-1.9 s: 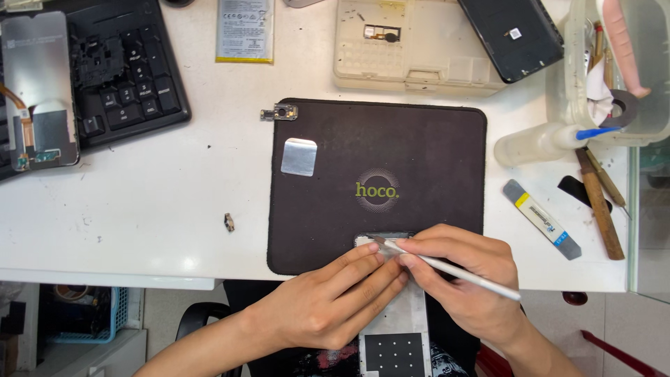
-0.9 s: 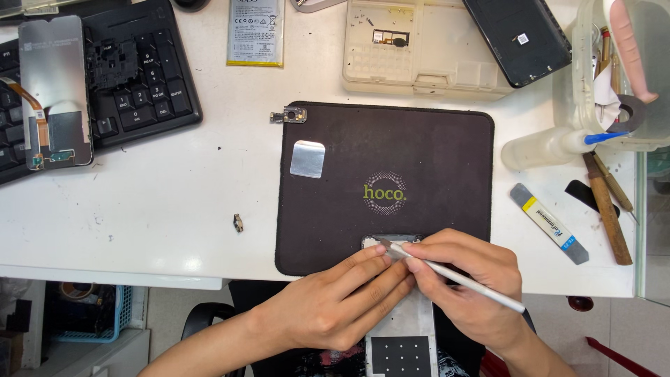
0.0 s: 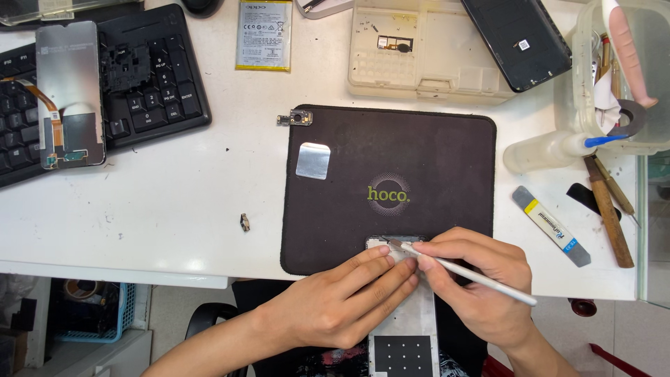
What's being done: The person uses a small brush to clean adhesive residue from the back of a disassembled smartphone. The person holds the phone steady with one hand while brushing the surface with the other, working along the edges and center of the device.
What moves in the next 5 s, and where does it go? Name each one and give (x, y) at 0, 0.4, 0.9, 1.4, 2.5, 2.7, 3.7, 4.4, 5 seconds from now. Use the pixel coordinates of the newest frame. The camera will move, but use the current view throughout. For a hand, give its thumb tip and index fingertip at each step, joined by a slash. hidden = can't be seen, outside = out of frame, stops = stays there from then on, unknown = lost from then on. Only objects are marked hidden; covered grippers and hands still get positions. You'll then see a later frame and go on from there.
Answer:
silver pen-shaped scraper tool: (463, 271) (463, 268) (406, 234) (387, 239) (468, 246) (523, 286) (468, 260) (461, 255) (461, 253)
left hand: (388, 300)/(413, 276) (388, 300)/(413, 274) (386, 302)/(411, 278) (386, 295)/(409, 278) (384, 299)/(409, 278) (384, 299)/(408, 278) (385, 283)/(397, 269) stops
right hand: (420, 257)/(415, 245) (427, 256)/(422, 242) (385, 246)/(371, 222) (385, 247)/(377, 231) (442, 254)/(458, 262) (477, 295)/(482, 295) (428, 252)/(422, 242) (424, 241)/(420, 244) (424, 239)/(418, 241)

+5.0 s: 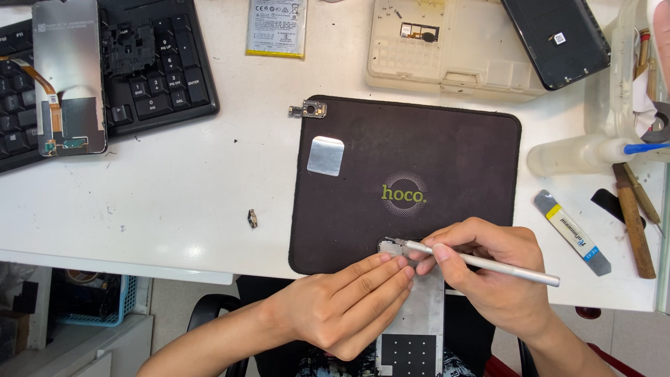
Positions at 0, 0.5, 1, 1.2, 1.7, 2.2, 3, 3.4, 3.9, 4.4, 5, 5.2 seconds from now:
silver pen-shaped scraper tool: (475, 262) (471, 259) (466, 261) (466, 259) (463, 257) (483, 255) (385, 226) (463, 234) (446, 300) (564, 312) (525, 299) (508, 307)
silver smartphone frame: (410, 313) (409, 316) (410, 316) (410, 316) (410, 317) (412, 320) (409, 325) (410, 327) (414, 326) (416, 317) (416, 312) (415, 310)
left hand: (395, 293)/(406, 281) (394, 294)/(407, 282) (393, 294)/(407, 282) (392, 295)/(406, 281) (394, 296)/(407, 283) (387, 302)/(404, 282) (387, 305)/(403, 285) (387, 305)/(405, 286) (395, 304)/(409, 284) (399, 292)/(419, 275) (400, 286)/(423, 271) (401, 282)/(423, 269)
right hand: (437, 246)/(430, 248) (434, 245)/(427, 249) (430, 249)/(424, 250) (428, 251)/(422, 250) (426, 251)/(418, 248) (441, 251)/(429, 228) (395, 249)/(388, 234) (437, 250)/(452, 241) (412, 331)/(407, 263) (596, 318)/(500, 261) (477, 271)/(479, 263) (466, 272)/(475, 270)

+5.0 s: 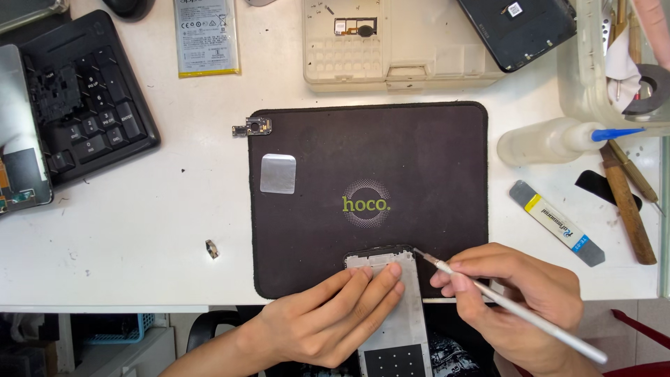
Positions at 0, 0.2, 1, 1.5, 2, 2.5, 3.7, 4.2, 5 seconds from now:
silver pen-shaped scraper tool: (506, 303) (487, 314) (477, 315) (481, 316) (480, 317) (483, 318) (488, 320) (484, 316) (489, 315)
right hand: (454, 274)/(455, 265) (441, 277)/(450, 274) (436, 277)/(446, 275) (436, 277)/(444, 275) (433, 280)/(441, 275) (438, 279)/(445, 274) (440, 280)/(446, 274) (436, 282)/(444, 276) (441, 278)/(447, 272)

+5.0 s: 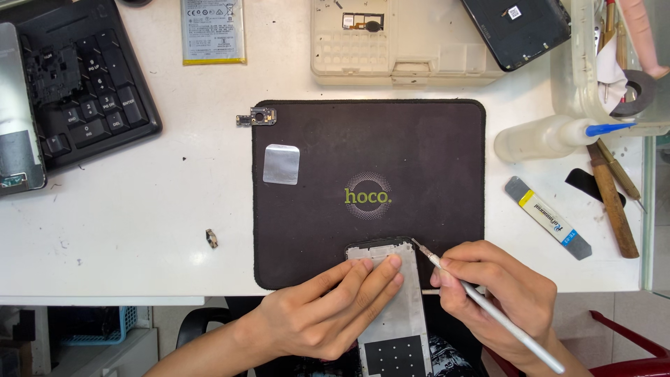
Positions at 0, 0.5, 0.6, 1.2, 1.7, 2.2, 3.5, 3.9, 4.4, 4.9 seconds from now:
silver pen-shaped scraper tool: (486, 304) (484, 301) (494, 307) (491, 299) (489, 297) (492, 293) (490, 284) stops
right hand: (439, 269)/(446, 263) (439, 270)/(441, 263) (441, 272)/(446, 265) (439, 270)/(442, 263) (440, 270)/(440, 262) (443, 266)/(441, 260) (441, 266)/(437, 257) stops

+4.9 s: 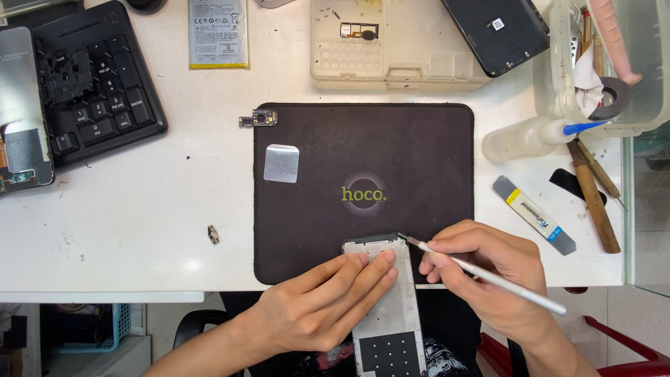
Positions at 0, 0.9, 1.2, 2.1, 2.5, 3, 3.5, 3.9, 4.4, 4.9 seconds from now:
silver pen-shaped scraper tool: (481, 272) (486, 272) (485, 271) (481, 269) (508, 265) (435, 241) (431, 238) (455, 235) (510, 276) (481, 286)
right hand: (437, 259)/(431, 251) (442, 257)/(437, 247) (441, 258)/(435, 247) (437, 258)/(432, 249) (469, 246)/(453, 225) (405, 243)/(410, 228) (401, 242)/(408, 226) (420, 237)/(431, 233) (499, 277)/(447, 231) (445, 266)/(445, 245)

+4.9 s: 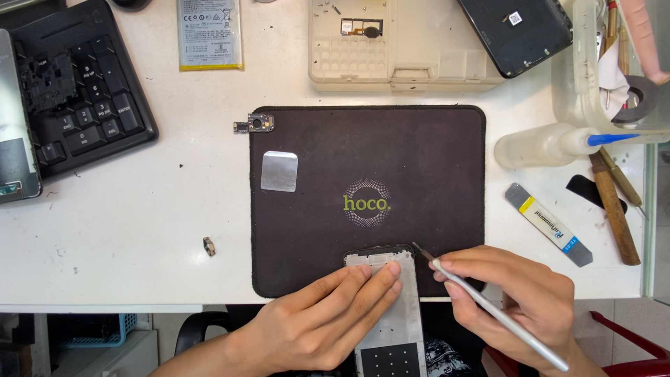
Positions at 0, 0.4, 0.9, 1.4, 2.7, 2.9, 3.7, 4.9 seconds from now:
silver pen-shaped scraper tool: (489, 306) (466, 317) (471, 320) (468, 323) (491, 281) (497, 283) (491, 282) (489, 275)
right hand: (450, 282)/(451, 260) (437, 286)/(448, 280) (433, 285)/(446, 275) (434, 287)/(445, 281) (448, 270)/(438, 260) (455, 272)/(445, 259) (449, 270)/(439, 258) (447, 268)/(436, 255)

